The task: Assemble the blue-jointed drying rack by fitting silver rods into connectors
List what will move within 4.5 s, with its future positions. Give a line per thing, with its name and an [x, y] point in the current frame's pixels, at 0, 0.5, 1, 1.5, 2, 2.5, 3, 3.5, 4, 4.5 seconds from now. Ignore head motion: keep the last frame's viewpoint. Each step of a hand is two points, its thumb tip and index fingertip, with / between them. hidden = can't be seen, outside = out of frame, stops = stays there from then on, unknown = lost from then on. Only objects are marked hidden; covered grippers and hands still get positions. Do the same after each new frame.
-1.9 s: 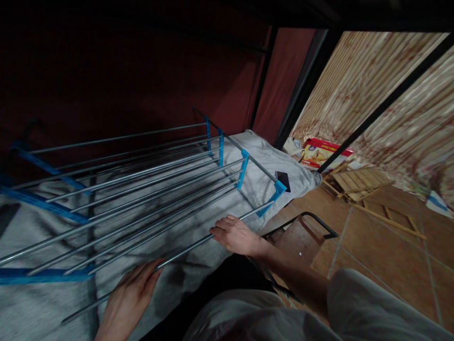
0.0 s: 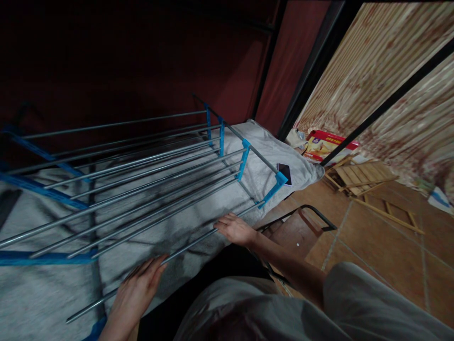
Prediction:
blue-jointed drying rack: [148, 182] [148, 182] [148, 182] [148, 182] [148, 182] [148, 182] [148, 182] [175, 192] stops
thin silver rod: [184, 248] [182, 252] [185, 252] [183, 254] [185, 253] [192, 256] [199, 253] [199, 250] [201, 249] [203, 248]
left hand: [163, 267]/[168, 257] [163, 272]/[166, 260] [165, 274]/[170, 261] [164, 273]/[170, 259] [170, 268]/[176, 256] [147, 327]/[148, 332] outside/[82, 340] [92, 337]/[88, 335] outside/[96, 332] [96, 340]/[97, 334]
right hand: [217, 233]/[215, 229] [219, 234]/[216, 230] [220, 233]/[216, 230] [219, 234]/[216, 230] [214, 241]/[207, 234] [217, 243]/[204, 245] [222, 240]/[207, 245] stops

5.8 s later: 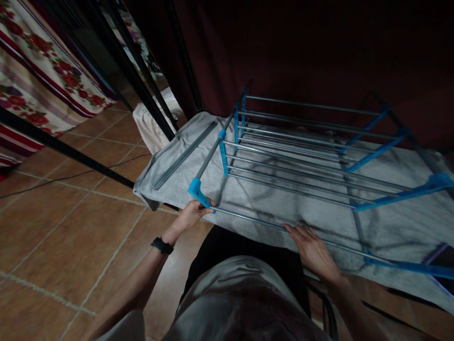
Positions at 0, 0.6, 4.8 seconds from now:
blue-jointed drying rack: [291, 170] [290, 171] [283, 157]
thin silver rod: [279, 227] [279, 228] [164, 137]
left hand: [214, 211]/[214, 208] [213, 210]/[212, 207] [161, 151]/[161, 146]
right hand: [296, 238]/[284, 227] [292, 237]/[285, 223] [327, 181]/[326, 173]

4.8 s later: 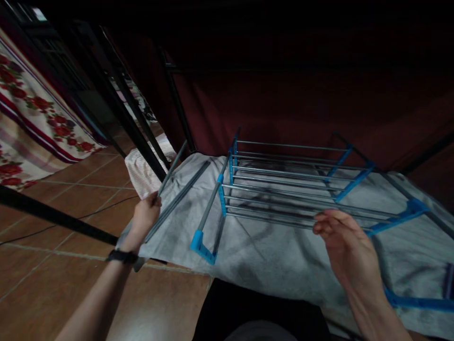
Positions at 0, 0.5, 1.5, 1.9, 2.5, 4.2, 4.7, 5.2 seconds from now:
blue-jointed drying rack: [284, 199] [282, 190] [282, 186] [282, 184] [285, 185] [274, 194] [279, 197] [282, 198]
thin silver rod: [163, 185] hidden hidden hidden hidden hidden [198, 207] [198, 207]
right hand: [332, 223]/[328, 214] [448, 240]/outside [424, 212]/[420, 212] [426, 212]/[418, 210] [421, 210]/[419, 212] unknown

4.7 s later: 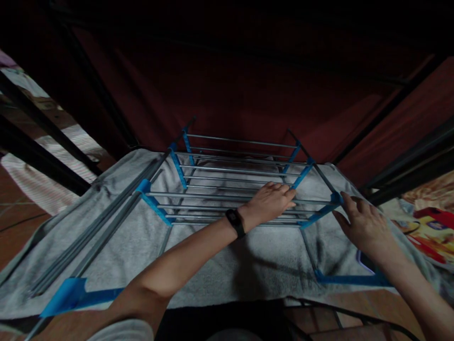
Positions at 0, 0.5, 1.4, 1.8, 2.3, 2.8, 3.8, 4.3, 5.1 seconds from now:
blue-jointed drying rack: [234, 201] [237, 202] [243, 205] [244, 205] [242, 204] [245, 203] [244, 204] [240, 203] [245, 201]
left hand: [295, 204]/[294, 197] [149, 198]/[135, 180] [145, 204]/[148, 203] [149, 205]/[150, 205] [150, 206]/[152, 207] [158, 221]/[142, 211] [145, 242]/[147, 229] [138, 248]/[137, 231] [143, 236]/[151, 234]
right hand: [337, 210]/[341, 195] [250, 209]/[243, 195] [226, 203]/[220, 197] [229, 204]/[222, 198] [231, 204]/[224, 199] [232, 206]/[227, 198] [348, 210]/[346, 212] [355, 212]/[351, 212] [345, 208]/[344, 206]

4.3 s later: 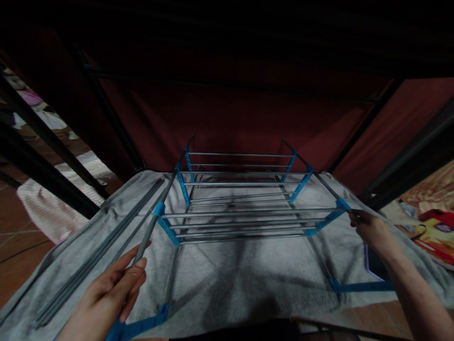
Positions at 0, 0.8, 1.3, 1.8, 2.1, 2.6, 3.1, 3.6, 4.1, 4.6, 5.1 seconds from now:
left hand: [152, 262]/[148, 248] [157, 250]/[162, 249] [146, 224]/[145, 221] [180, 202]/[182, 196] [187, 196]/[191, 196] [192, 202]/[189, 200] stops
right hand: [352, 217]/[348, 217] [343, 214]/[343, 213] [265, 196]/[259, 197] [224, 208]/[216, 203] [214, 205]/[211, 203] [209, 200]/[210, 202] [208, 199]/[207, 199] [207, 198]/[207, 200] [208, 198]/[209, 198] [208, 199]/[209, 198] [221, 200]/[212, 194]

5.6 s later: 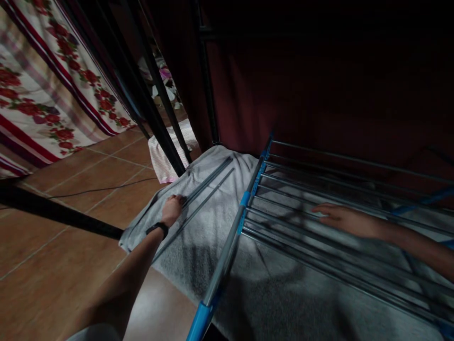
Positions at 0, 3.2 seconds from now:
thick silver rod: [190, 198] outside
right hand: [319, 218]/[308, 214] outside

